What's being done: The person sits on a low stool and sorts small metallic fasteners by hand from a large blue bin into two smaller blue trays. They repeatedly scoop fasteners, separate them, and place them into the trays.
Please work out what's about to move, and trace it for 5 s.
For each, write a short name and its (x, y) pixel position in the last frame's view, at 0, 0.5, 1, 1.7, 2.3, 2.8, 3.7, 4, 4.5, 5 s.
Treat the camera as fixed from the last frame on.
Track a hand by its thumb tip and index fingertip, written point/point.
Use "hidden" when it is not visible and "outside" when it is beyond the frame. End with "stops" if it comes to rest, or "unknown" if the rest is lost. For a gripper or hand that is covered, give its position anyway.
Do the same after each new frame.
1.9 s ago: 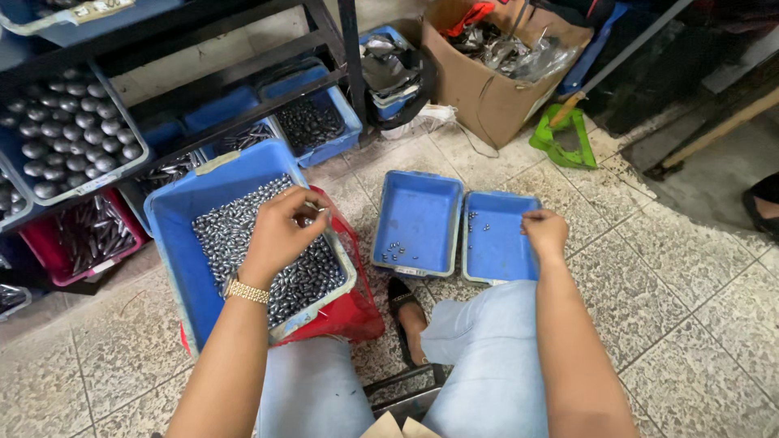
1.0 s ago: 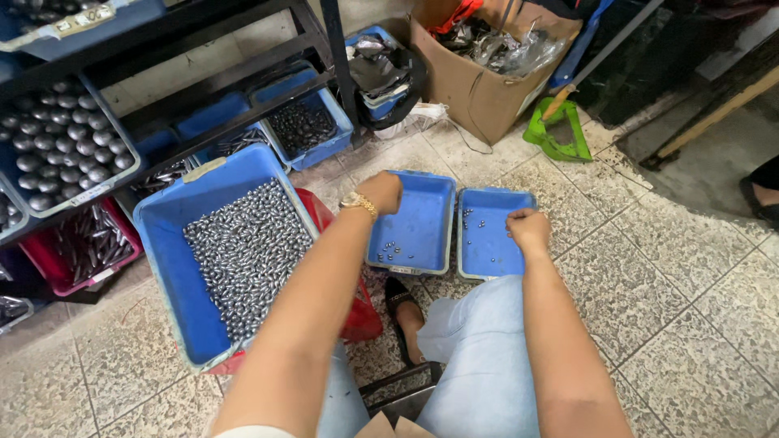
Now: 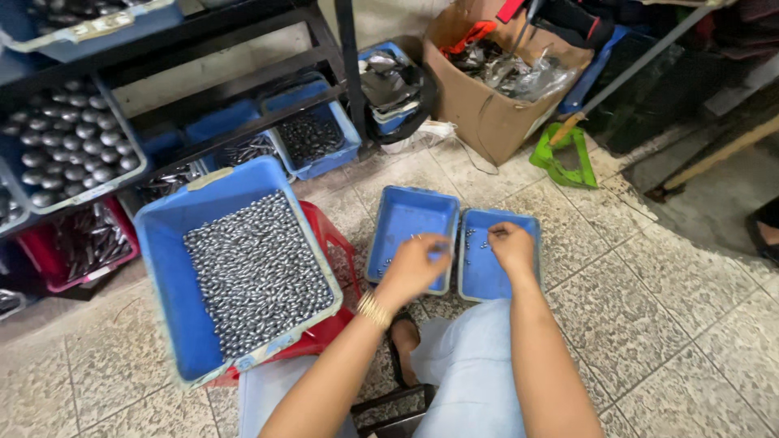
left hand: (449, 257)/(451, 244) (266, 279)/(280, 270) (278, 285)/(275, 278) (272, 298)/(271, 286) (282, 309)/(272, 296) (286, 304)/(274, 289) (288, 300)/(276, 284) (270, 273)/(274, 259) (270, 259)/(273, 251) (266, 252)/(270, 243)
right hand: (492, 236)/(490, 230) (319, 253)/(313, 242) (292, 267)/(297, 275) (290, 274)/(292, 278) (294, 278)/(299, 283) (285, 273)/(293, 284) (290, 271)/(294, 281) (279, 274)/(278, 269) (277, 261)/(267, 250) (269, 253)/(263, 244)

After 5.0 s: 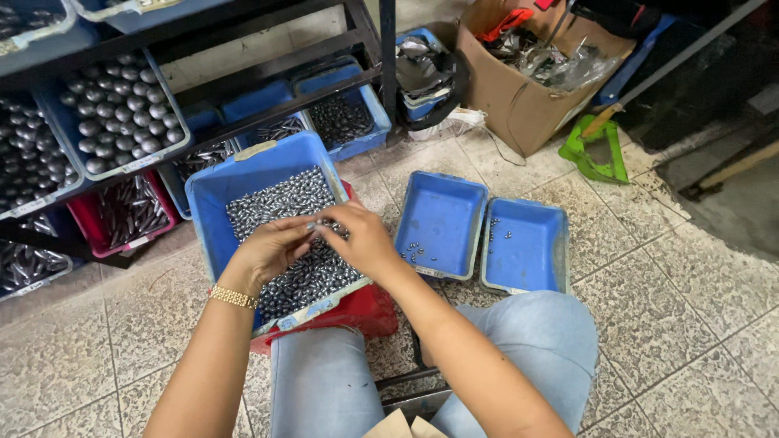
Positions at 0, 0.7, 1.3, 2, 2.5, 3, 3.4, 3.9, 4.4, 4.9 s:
small metal bead: (313, 226) (328, 221) (423, 222) (447, 232) (444, 226) hidden hidden hidden hidden hidden
small metal bead: (320, 223) (558, 231) (557, 235) (543, 239) (539, 241) (534, 236) (529, 233) hidden hidden hidden
left hand: (312, 227)/(315, 219) (326, 228)/(328, 214) (423, 222)/(426, 216) (452, 235)/(455, 233) (444, 228)/(450, 224) (449, 306)/(464, 297) (334, 255)/(340, 252) (336, 264)/(333, 252) (326, 256)/(327, 248) (325, 255)/(329, 248)
right hand: (319, 227)/(315, 217) (555, 233)/(558, 228) (554, 236)/(554, 234) (539, 239)/(539, 237) (539, 243)/(538, 242) (531, 237)/(532, 235) (526, 235)/(527, 231) (367, 241)/(355, 233) (334, 247)/(335, 256) (333, 249)/(333, 257)

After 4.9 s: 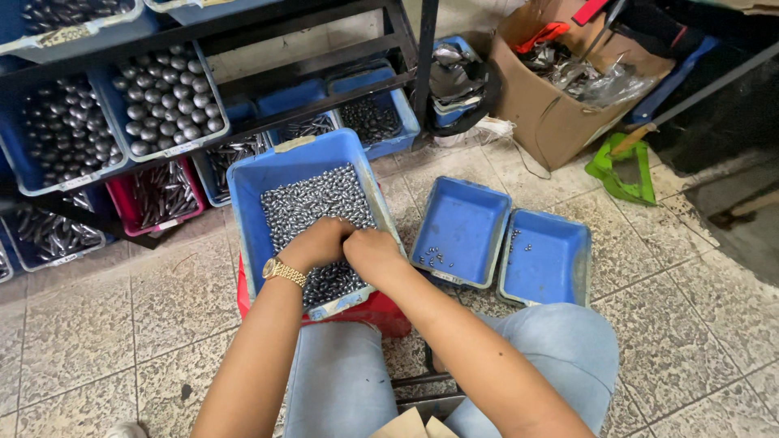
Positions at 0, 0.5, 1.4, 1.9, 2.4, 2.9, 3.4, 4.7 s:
small metal bead: hidden hidden hidden (352, 206) (356, 205) (350, 185) (481, 263) hidden
small metal bead: hidden hidden hidden (360, 206) (364, 204) (388, 199) (549, 252) (580, 250)
left hand: (354, 249)/(358, 243) (349, 246)/(354, 236) (355, 241)/(355, 228) (357, 217)/(360, 189) (361, 205)/(361, 198) (355, 184)/(356, 183) (485, 264)/(487, 262) (485, 302)/(499, 294)
right hand: (361, 245)/(360, 253) (356, 238)/(353, 243) (352, 230)/(343, 232) (359, 211)/(353, 199) (364, 206)/(360, 197) (387, 204)/(386, 192) (547, 257)/(551, 246) (579, 253)/(581, 244)

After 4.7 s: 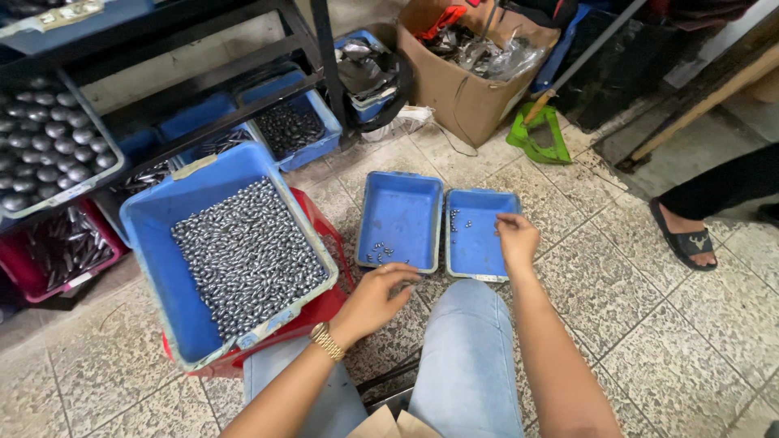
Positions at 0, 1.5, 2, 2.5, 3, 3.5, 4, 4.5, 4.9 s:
small metal bead: hidden hidden hidden hidden (256, 240) (253, 230) (314, 222) (424, 208) hidden
small metal bead: hidden hidden hidden hidden hidden (263, 229) (433, 203) (498, 219) (518, 235)
left hand: (408, 292)/(421, 281) (262, 271)/(263, 265) (264, 274)/(264, 266) (262, 270)/(261, 261) (257, 247)/(257, 236) (255, 231)/(253, 222) (313, 231)/(321, 219) (418, 224)/(427, 225) (409, 236)/(413, 226)
right hand: (499, 224)/(499, 215) (277, 260)/(286, 271) (279, 261)/(285, 272) (276, 264)/(275, 272) (266, 248)/(255, 238) (266, 234)/(260, 227) (431, 207)/(437, 198) (497, 218)/(501, 215) (519, 236)/(524, 228)

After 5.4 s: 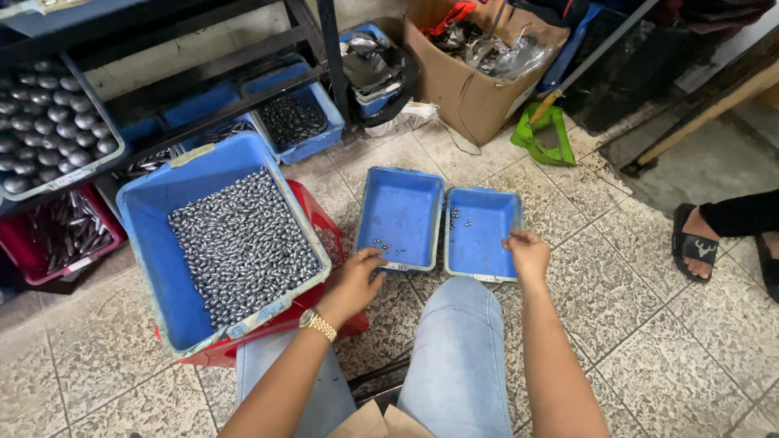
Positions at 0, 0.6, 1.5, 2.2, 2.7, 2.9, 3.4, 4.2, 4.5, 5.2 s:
small metal bead: hidden hidden hidden hidden hidden hidden (250, 227) (254, 226) (253, 225) (380, 222)
small metal bead: hidden hidden hidden hidden hidden hidden (256, 226) (258, 224) (257, 225) (441, 198)
left hand: (381, 277)/(387, 268) (310, 239)/(317, 228) (263, 261)/(266, 255) (267, 267)/(265, 258) (272, 267)/(271, 259) (271, 268)/(270, 260) (247, 231)/(257, 218) (254, 230)/(254, 218) (253, 229)/(252, 219) (389, 223)/(382, 231)
right hand: (510, 241)/(511, 231) (401, 207)/(396, 194) (276, 240)/(280, 245) (292, 265)/(294, 267) (290, 264)/(291, 268) (288, 268)/(290, 271) (261, 231)/(251, 220) (261, 230)/(252, 219) (261, 233)/(252, 220) (441, 206)/(440, 197)

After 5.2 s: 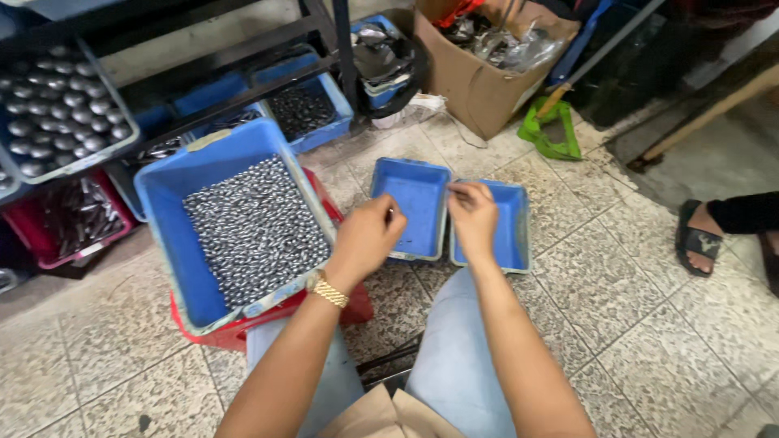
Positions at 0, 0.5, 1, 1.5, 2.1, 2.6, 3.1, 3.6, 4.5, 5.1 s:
small metal bead: (393, 209) (412, 229) (409, 224) (404, 210) hidden hidden hidden hidden hidden hidden
small metal bead: (452, 187) (495, 234) (505, 244) (489, 240) hidden hidden hidden hidden hidden hidden
small metal bead: hidden hidden hidden hidden hidden hidden hidden (265, 215) (346, 177) (504, 239)
left hand: (402, 210)/(395, 218) (415, 235)/(413, 231) (409, 229)/(413, 226) (407, 217)/(406, 215) (433, 206)/(431, 197) (287, 229)/(288, 229) (283, 231)/(284, 233) (280, 251)/(274, 239) (295, 237)/(289, 229) (289, 222)/(292, 214)
right hand: (452, 196)/(451, 187) (493, 236)/(495, 231) (506, 243)/(502, 239) (492, 239)/(487, 236) (455, 222)/(452, 217) (301, 232)/(300, 237) (290, 228)/(288, 236) (278, 228)/(271, 234) (345, 186)/(345, 171) (504, 240)/(505, 234)

